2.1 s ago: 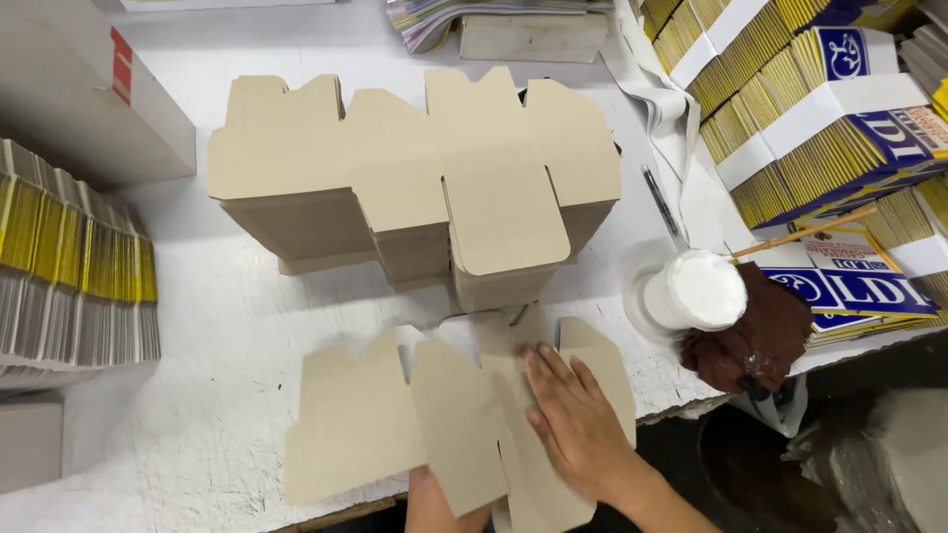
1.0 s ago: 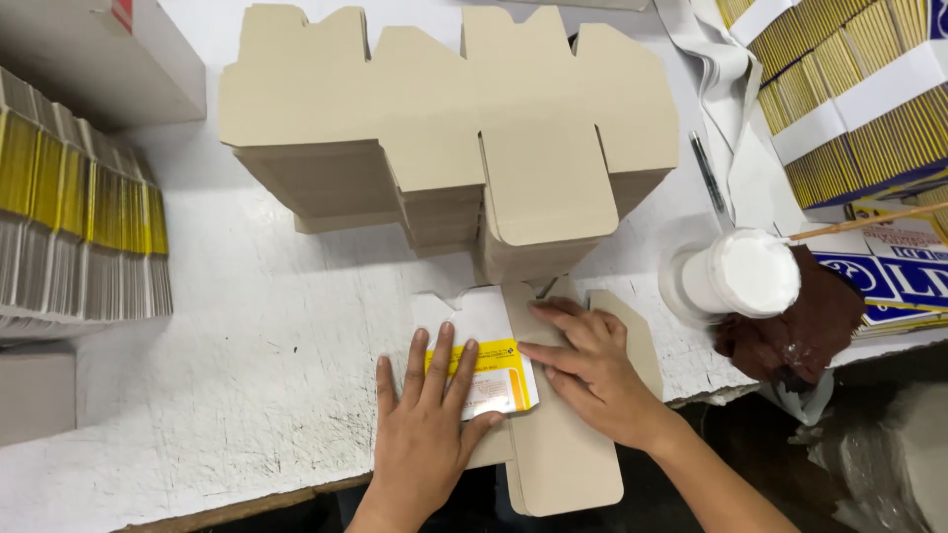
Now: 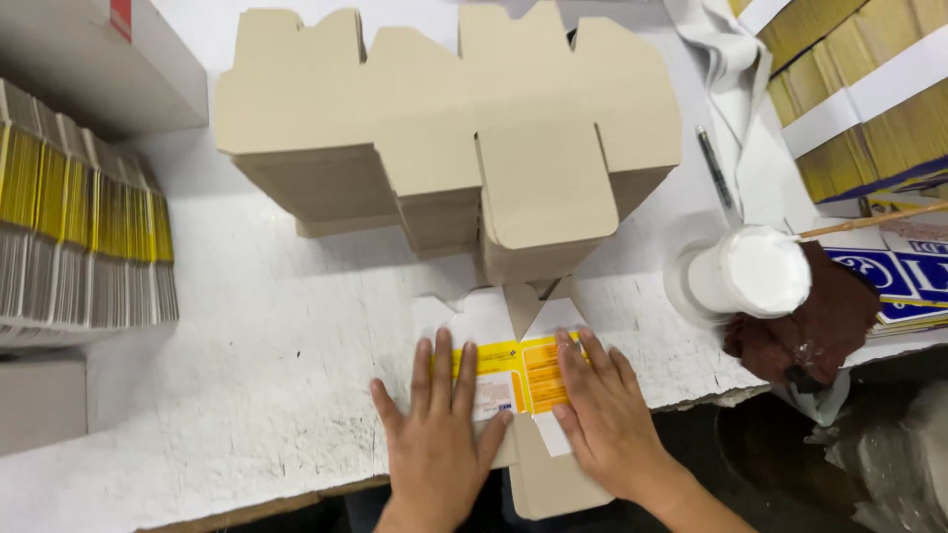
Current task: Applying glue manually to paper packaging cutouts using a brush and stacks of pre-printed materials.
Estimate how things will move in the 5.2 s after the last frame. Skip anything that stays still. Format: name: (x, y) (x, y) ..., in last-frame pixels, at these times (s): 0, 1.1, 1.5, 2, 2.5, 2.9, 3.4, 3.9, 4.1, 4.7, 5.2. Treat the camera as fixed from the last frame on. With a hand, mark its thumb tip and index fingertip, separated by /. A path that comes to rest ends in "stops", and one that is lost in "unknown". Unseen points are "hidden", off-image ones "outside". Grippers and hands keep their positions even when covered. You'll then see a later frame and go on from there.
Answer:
die-cut carton blank with yellow print: (514, 382) (466, 322) (466, 322) hidden hidden hidden hidden hidden hidden hidden hidden
die-cut carton blank with yellow print: (462, 104) (503, 422) (499, 398) (526, 388) (538, 384) (542, 382) (528, 383) (520, 383) stops
left hand: (511, 414)/(474, 347) (529, 433)/(510, 373) (514, 442)/(496, 387) (485, 402)/(460, 338) (483, 399)/(466, 340) (514, 418)/(462, 337) (518, 417)/(477, 339) (520, 419)/(478, 342) (521, 419)/(478, 342) (515, 413)/(474, 341) (512, 417)/(470, 343)
right hand: (558, 405)/(567, 340) (590, 483)/(570, 422) (545, 414)/(544, 353) (566, 401)/(578, 328) (729, 313)/(763, 273) (752, 321)/(776, 279) (599, 385)/(578, 361) (551, 365)/(536, 351) (559, 386)/(544, 370) (626, 398)/(635, 329) (572, 406)/(583, 328)

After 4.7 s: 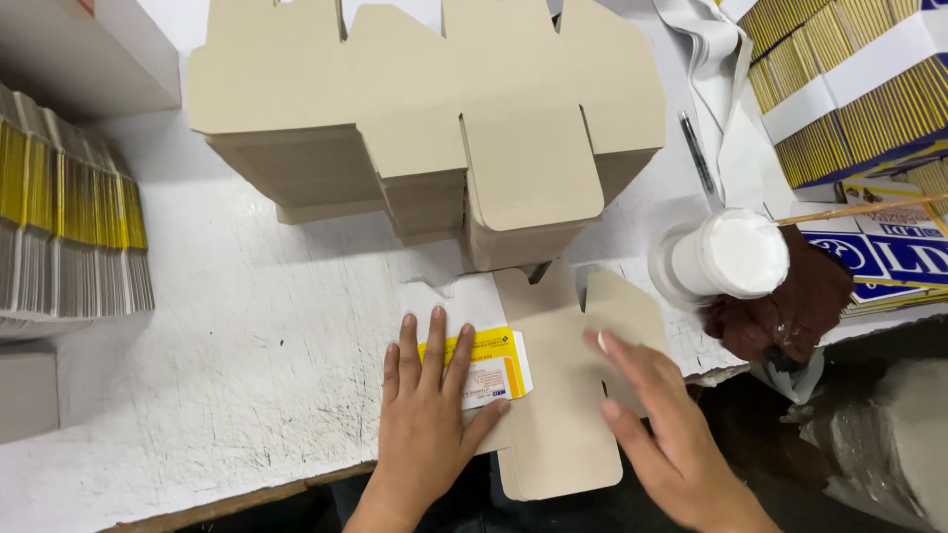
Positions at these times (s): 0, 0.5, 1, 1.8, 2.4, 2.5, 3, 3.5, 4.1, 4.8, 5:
die-cut carton blank with yellow print: (512, 370) (512, 366) (504, 362) (506, 378) (464, 301) hidden hidden hidden hidden hidden hidden
die-cut carton blank with yellow print: (444, 86) (444, 86) (444, 86) (449, 142) (498, 389) (491, 382) (511, 371) (513, 371) (516, 368) (505, 366) (505, 363)
left hand: (505, 404)/(465, 330) (502, 407)/(461, 332) (536, 424)/(515, 349) (541, 432)/(520, 357) (509, 429)/(494, 368) (497, 435)/(485, 383) (504, 412)/(459, 325) (504, 405)/(463, 327) (505, 404)/(463, 324) (502, 401)/(460, 327) (529, 411)/(496, 340)
right hand: (618, 389)/(628, 320) (563, 396)/(576, 318) (542, 385)/(553, 322) (600, 253)/(592, 195) (552, 392)/(562, 330) (551, 382)/(559, 319) (564, 377)/(549, 327) (558, 369)/(524, 347) (594, 435)/(553, 406) (547, 383)/(555, 317) (546, 379)/(555, 317)

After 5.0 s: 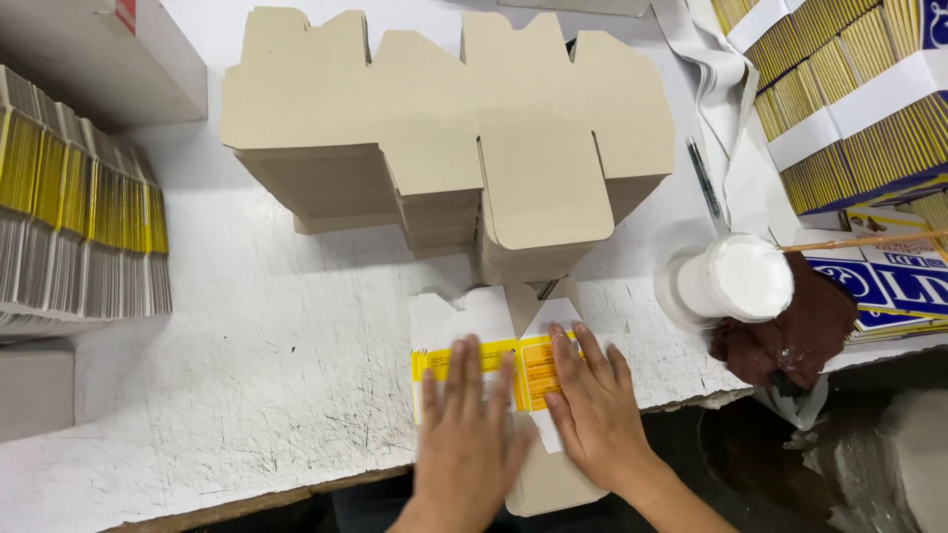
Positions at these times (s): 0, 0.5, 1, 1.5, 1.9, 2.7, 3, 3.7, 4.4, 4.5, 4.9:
die-cut carton blank with yellow print: (511, 379) (516, 384) (489, 349) (466, 319) hidden hidden hidden hidden hidden hidden hidden
die-cut carton blank with yellow print: (464, 108) (464, 108) (494, 408) (499, 410) (512, 399) (522, 387) (524, 386) (513, 382) (515, 392) stops
left hand: (534, 427)/(502, 356) (554, 440)/(536, 365) (545, 444)/(522, 371) (533, 430)/(511, 367) (433, 436)/(425, 347) (510, 422)/(471, 339) (508, 424)/(469, 341) (542, 439)/(517, 363) (551, 443)/(533, 370) stops
right hand: (552, 395)/(560, 334) (545, 260)/(582, 86) (636, 489)/(615, 456) (544, 421)/(549, 356) (546, 394)/(553, 332) (587, 445)/(544, 423) (655, 378)/(670, 313) (550, 391)/(561, 331) (562, 259)/(537, 132) (559, 247)/(532, 134) (557, 199)/(528, 138)

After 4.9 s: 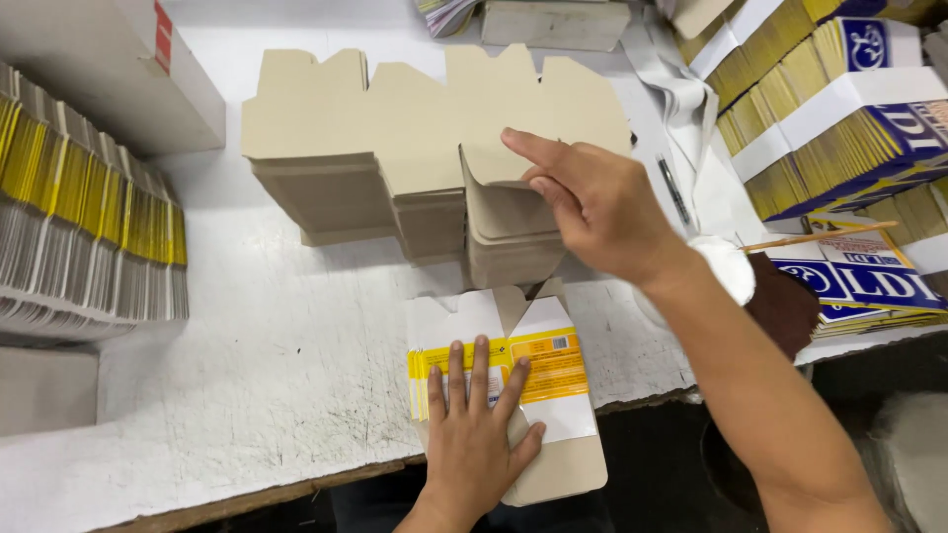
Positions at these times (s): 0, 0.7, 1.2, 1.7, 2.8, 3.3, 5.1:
die-cut carton blank with yellow print: (505, 378) (450, 319) hidden hidden hidden hidden hidden
die-cut carton blank with yellow print: (450, 123) (496, 393) (497, 388) (509, 371) (513, 369) (511, 371) (529, 361)
left hand: (538, 427)/(521, 359) (527, 423)/(500, 354) (503, 415)/(468, 356) (513, 417)/(463, 324) (508, 406)/(467, 329) (510, 407)/(466, 328) (503, 394)/(479, 332)
right hand: (531, 193)/(501, 140) (537, 422)/(541, 356) (543, 395)/(555, 334) (550, 392)/(552, 329) (590, 414)/(563, 382) (557, 368)/(525, 333) (556, 364)/(570, 316)

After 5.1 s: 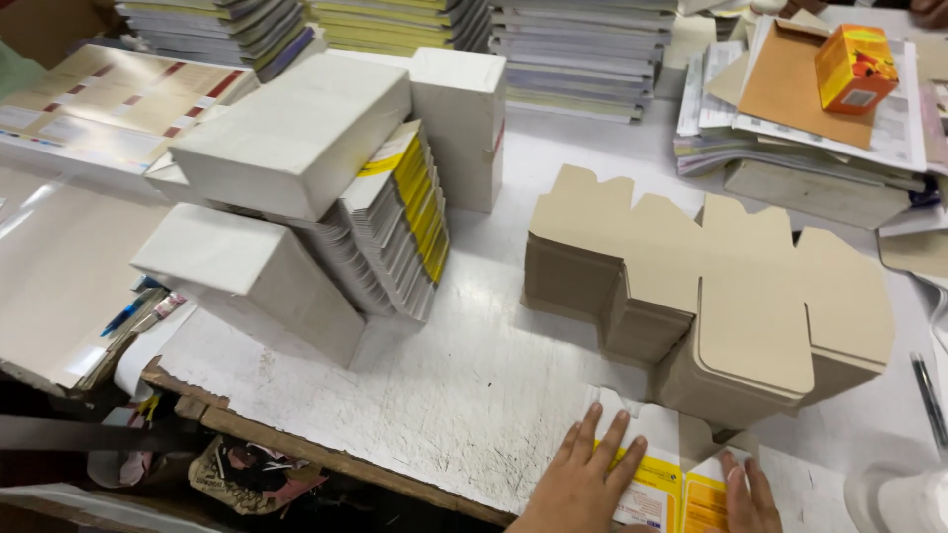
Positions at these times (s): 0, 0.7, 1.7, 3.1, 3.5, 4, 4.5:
die-cut carton blank with yellow print: (681, 496) (669, 488) (661, 487) outside (627, 406) hidden hidden
die-cut carton blank with yellow print: (699, 259) (699, 259) (699, 259) (665, 403) (650, 497) (669, 494) (692, 508)
left hand: (644, 514)/(638, 439) (653, 522)/(632, 429) outside/(685, 478) outside/(672, 484) outside/(668, 465) (614, 498)/(614, 441) (629, 492)/(624, 427)
right hand: (705, 518)/(740, 472) (701, 517)/(732, 455) (699, 501)/(726, 440) outside outside/(711, 490) outside/(723, 477) outside

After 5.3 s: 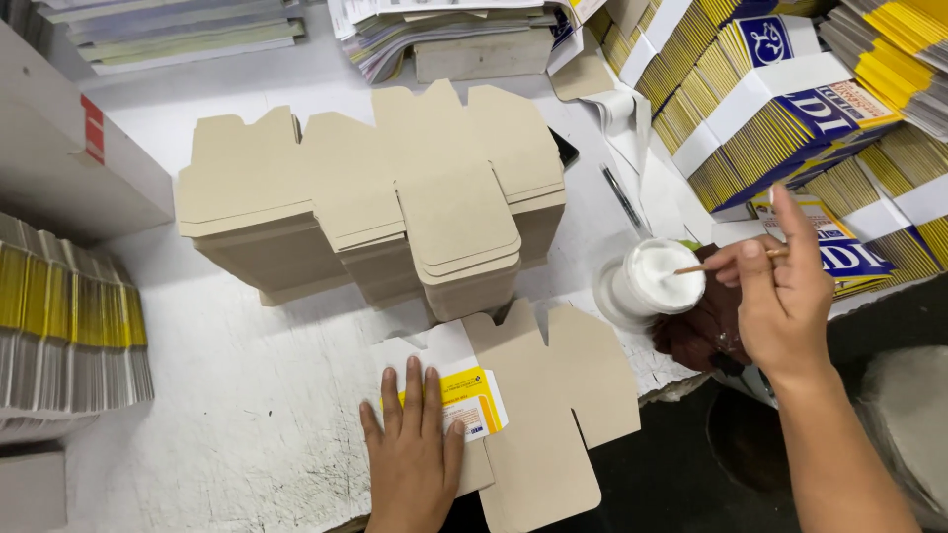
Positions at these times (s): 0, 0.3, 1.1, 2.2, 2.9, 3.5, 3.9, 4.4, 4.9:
thin wooden glue brush: (736, 261) (734, 243) (718, 207) stops
left hand: (458, 423)/(428, 372) (458, 424)/(426, 372) (455, 425)/(425, 375) (482, 444)/(432, 376) (485, 440)/(433, 373) stops
right hand: (751, 238)/(779, 187) (749, 212)/(781, 165) (529, 390)/(541, 325) (649, 316)/(674, 270) (644, 314)/(665, 270) (655, 316)/(678, 269) (609, 359)/(589, 344) (505, 389)/(491, 373) (530, 425)/(501, 406)

